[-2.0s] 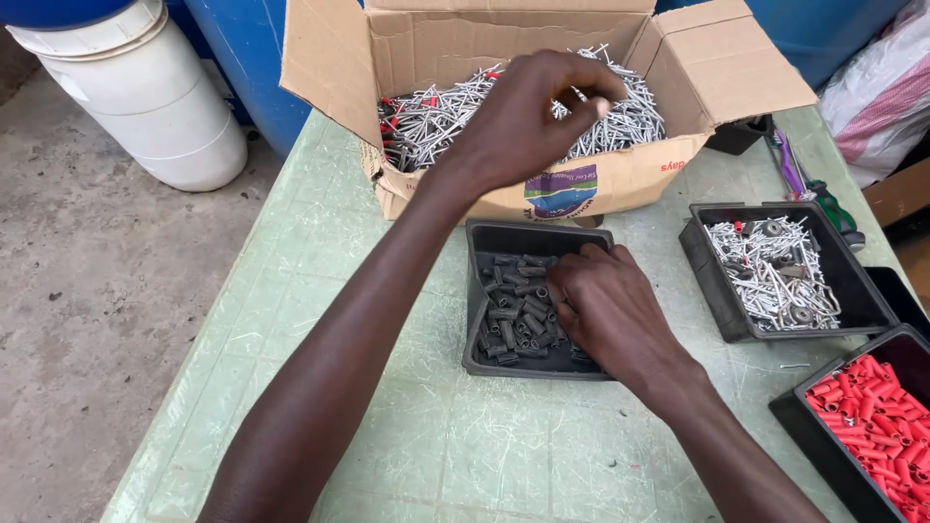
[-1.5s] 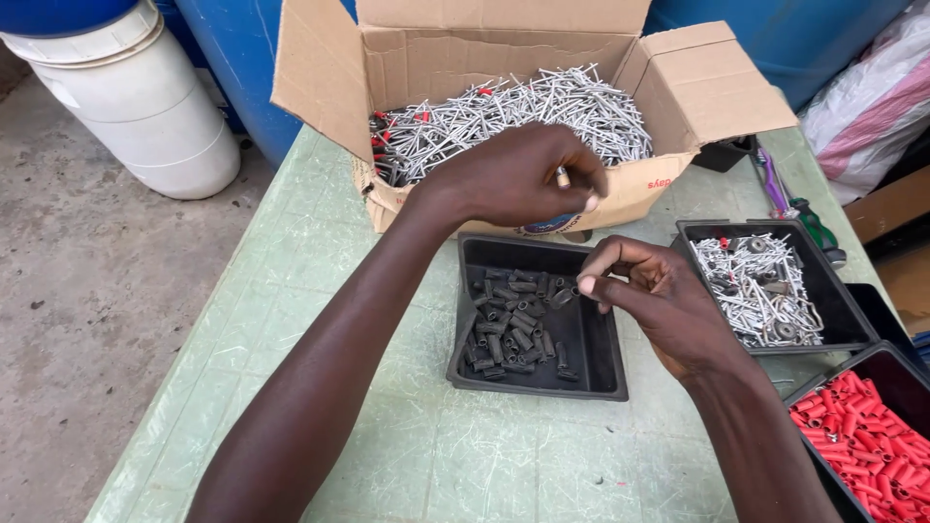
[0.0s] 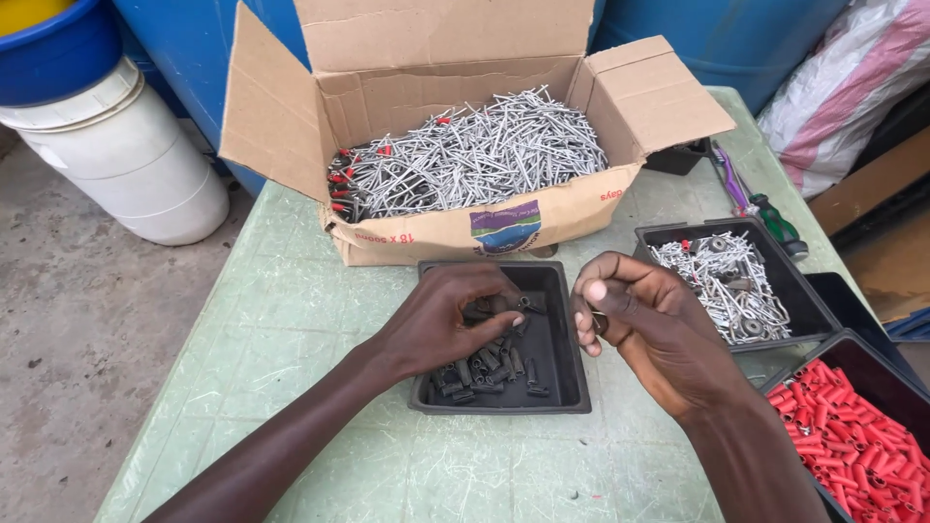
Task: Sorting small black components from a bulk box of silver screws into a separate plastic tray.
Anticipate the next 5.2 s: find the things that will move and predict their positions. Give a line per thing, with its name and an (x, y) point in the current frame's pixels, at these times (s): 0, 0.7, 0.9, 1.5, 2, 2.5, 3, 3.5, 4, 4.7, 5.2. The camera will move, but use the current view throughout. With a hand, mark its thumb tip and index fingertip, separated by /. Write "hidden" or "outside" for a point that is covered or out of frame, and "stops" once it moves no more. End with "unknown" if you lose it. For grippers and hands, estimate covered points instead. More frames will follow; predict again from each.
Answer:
handful of black sleeves: hidden hidden hidden hidden hidden hidden hidden hidden hidden (435, 165) (471, 126)
left hand: (519, 310)/(528, 300) (507, 334)/(501, 331) (518, 307)/(520, 307) (369, 132)/(375, 95) (349, 128)/(335, 71) (352, 131)/(338, 76) (395, 177)/(414, 172) (386, 167)/(400, 146) (381, 157)/(385, 128) (404, 187)/(425, 182) (414, 200)/(430, 185)
right hand: (590, 286)/(573, 292) (818, 283)/(820, 248) (801, 270)/(799, 218) (442, 194)/(425, 161) (472, 163)/(460, 150) (405, 200)/(397, 183) (482, 176)/(474, 174) (491, 123)/(488, 122) (418, 193)/(416, 183) (427, 179)/(423, 181) (459, 122)/(450, 112)

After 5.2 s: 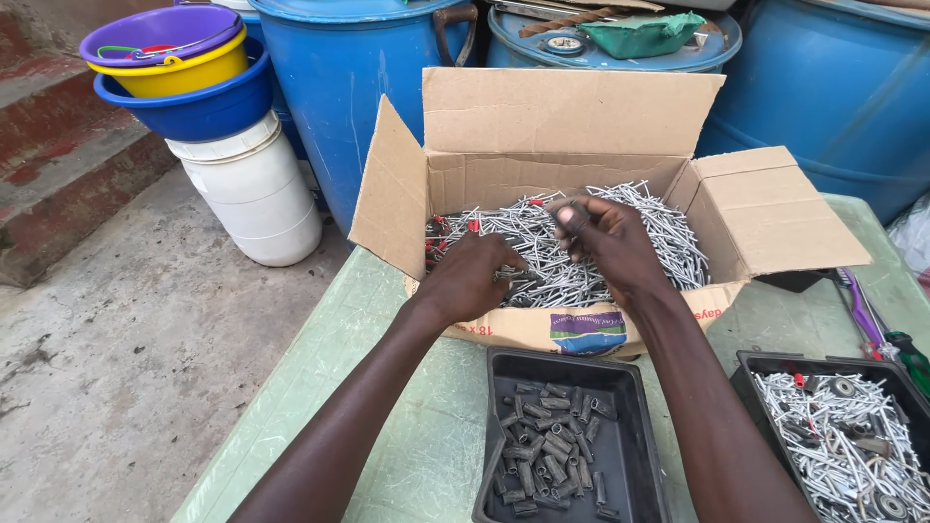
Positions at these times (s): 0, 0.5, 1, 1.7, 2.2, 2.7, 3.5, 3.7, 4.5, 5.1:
handful of black sleeves: (573, 221) (567, 249) (563, 258) (583, 238) (598, 224) (614, 210) hidden hidden (575, 236) (571, 237)
left hand: (503, 283)/(520, 269) (505, 287)/(520, 271) (499, 272)/(512, 265) (501, 269)/(513, 264) (500, 253)/(509, 241) (512, 235)/(526, 213) (514, 236)/(510, 226) (513, 237)/(511, 228) (522, 250)/(527, 235) (523, 250)/(528, 235)
right hand: (562, 216)/(553, 204) (538, 252)/(525, 248) (545, 266)/(534, 267) (558, 269)/(544, 252) (575, 216)/(571, 229) (589, 214)/(582, 207) (546, 288)/(530, 271) (544, 291)/(533, 271) (552, 243)/(540, 239) (544, 243)/(534, 239)

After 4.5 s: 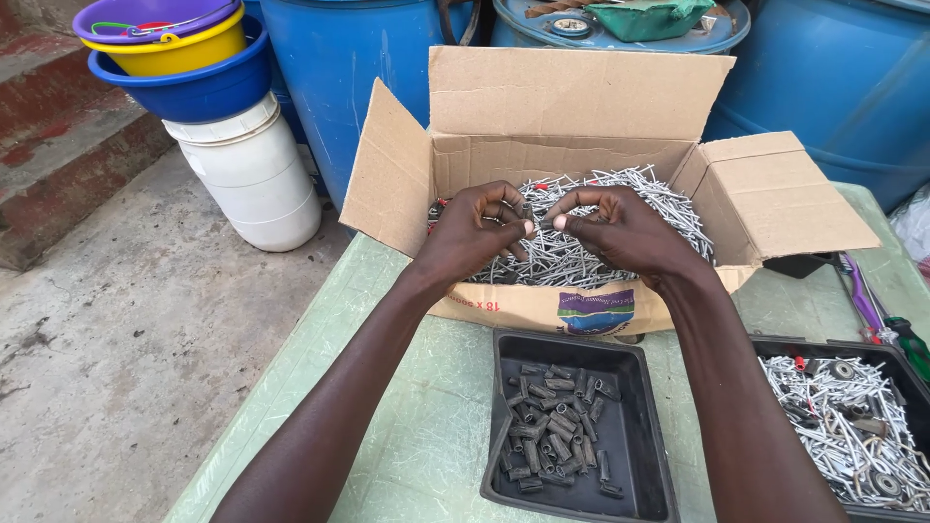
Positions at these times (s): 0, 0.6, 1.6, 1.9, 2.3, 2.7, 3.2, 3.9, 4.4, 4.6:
handful of black sleeves: (584, 218) (580, 219) (570, 225) (554, 222) (559, 222) (626, 193) (593, 230) (607, 211) (529, 216) (525, 216)
left hand: (530, 232)/(535, 217) (531, 232)/(536, 217) (525, 228)/(531, 213) (521, 221)/(525, 206) (522, 220)/(527, 205) (520, 225)/(525, 210) (523, 237)/(534, 224) (495, 206)/(507, 192) (480, 189)/(474, 163) (482, 197)/(476, 168)
right hand: (560, 225)/(548, 221) (552, 225)/(542, 222) (552, 229)/(542, 244) (564, 206)/(544, 234) (538, 232)/(530, 225) (603, 199)/(601, 193) (560, 190)/(567, 222) (598, 170)/(577, 190) (527, 225)/(517, 223) (525, 231)/(523, 225)

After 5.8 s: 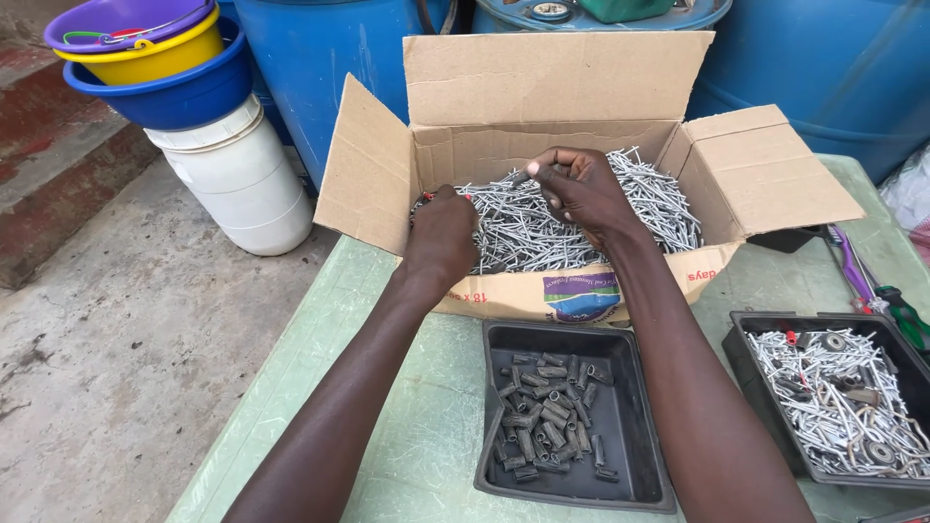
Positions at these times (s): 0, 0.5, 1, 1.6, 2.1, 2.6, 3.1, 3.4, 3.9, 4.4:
black plastic tray of black sleeves: (571, 414) (571, 414) (571, 414) (571, 414) (571, 414) (571, 414) (571, 414) (571, 414) (573, 457) (606, 489)
handful of black sleeves: (552, 177) (539, 172) hidden hidden (553, 176) (526, 207) (560, 401) (561, 461) stops
left hand: (458, 242)/(470, 235) (463, 210)/(462, 196) (466, 189)/(469, 172) (461, 176)/(467, 154) (465, 179)/(476, 155) (521, 182)/(525, 149) (495, 215)/(510, 180) (505, 231)/(521, 209) (562, 299)/(562, 280) (555, 323)/(570, 308)
right hand: (528, 170)/(524, 172) (520, 164)/(524, 175) (493, 216)/(496, 207) (500, 222)/(498, 218) (551, 136)/(527, 147) (526, 142)/(506, 184) (553, 395)/(528, 368) (591, 396)/(585, 367) outside (676, 318)/(669, 295)

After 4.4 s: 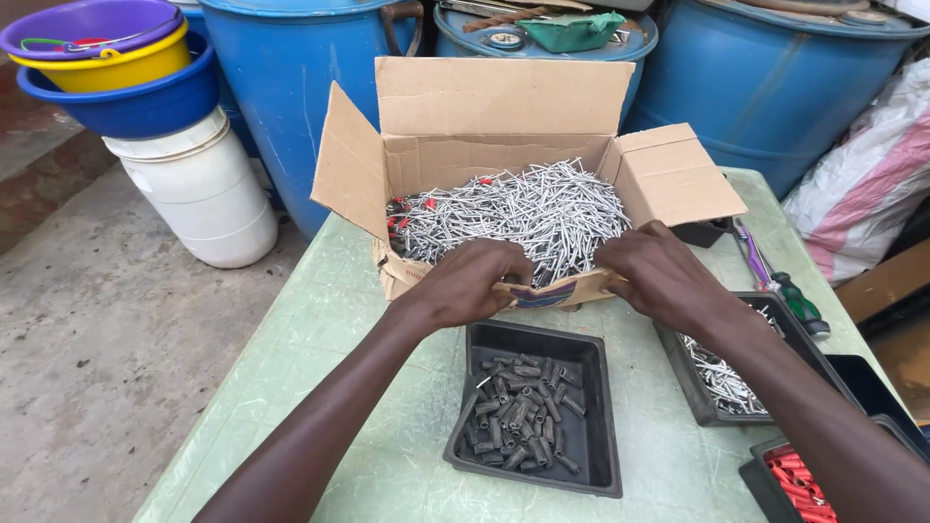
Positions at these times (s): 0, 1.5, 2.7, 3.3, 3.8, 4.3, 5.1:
cardboard box of silver screws: (506, 215) (519, 234) (521, 240) (521, 246) (522, 245) (515, 238) (515, 238)
handful of silver screws mixed with black sleeves: hidden (500, 297) (504, 228) (533, 162) (542, 197) hidden hidden
left hand: (508, 297)/(520, 284) (531, 357)/(537, 338) (531, 357)/(536, 337) (530, 357)/(535, 340) (529, 357)/(536, 327) (531, 244)/(542, 237) (534, 207)/(538, 198)
right hand: (608, 293)/(601, 274) (537, 316)/(500, 279) (518, 241)/(496, 220) (535, 188)/(528, 152) (562, 183)/(569, 163) (589, 218)/(579, 212) (565, 204)/(558, 188)

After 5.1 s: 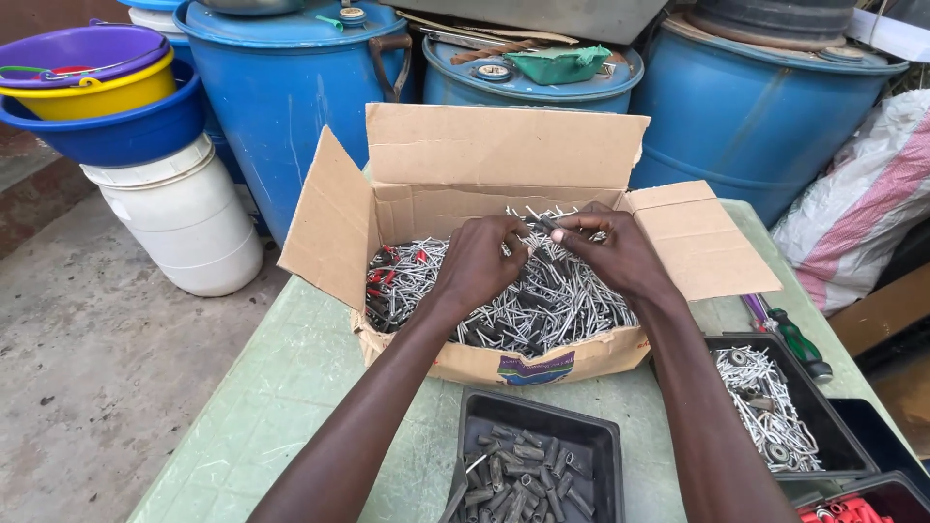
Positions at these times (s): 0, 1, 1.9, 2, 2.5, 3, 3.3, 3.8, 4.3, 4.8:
handful of black sleeves: (549, 225) (551, 237) (565, 263) (562, 263) (581, 250) (594, 247) (586, 244) (600, 244) (608, 240) (617, 235)
left hand: (522, 249)/(527, 238) (531, 227)/(545, 220) (507, 255)/(508, 244) (509, 255)/(511, 247) (541, 258)/(551, 243) (531, 258)/(546, 243) (538, 234)/(551, 216) (527, 238)/(542, 223) (521, 251)/(539, 237) (514, 251)/(526, 262)
right hand: (555, 246)/(547, 229) (540, 249)/(531, 244) (556, 274)/(567, 272) (553, 275)/(560, 266) (556, 238)/(546, 233) (587, 217)/(573, 223) (554, 239)/(548, 242) (586, 227)/(574, 234) (560, 269)/(568, 265) (608, 203)/(589, 210)

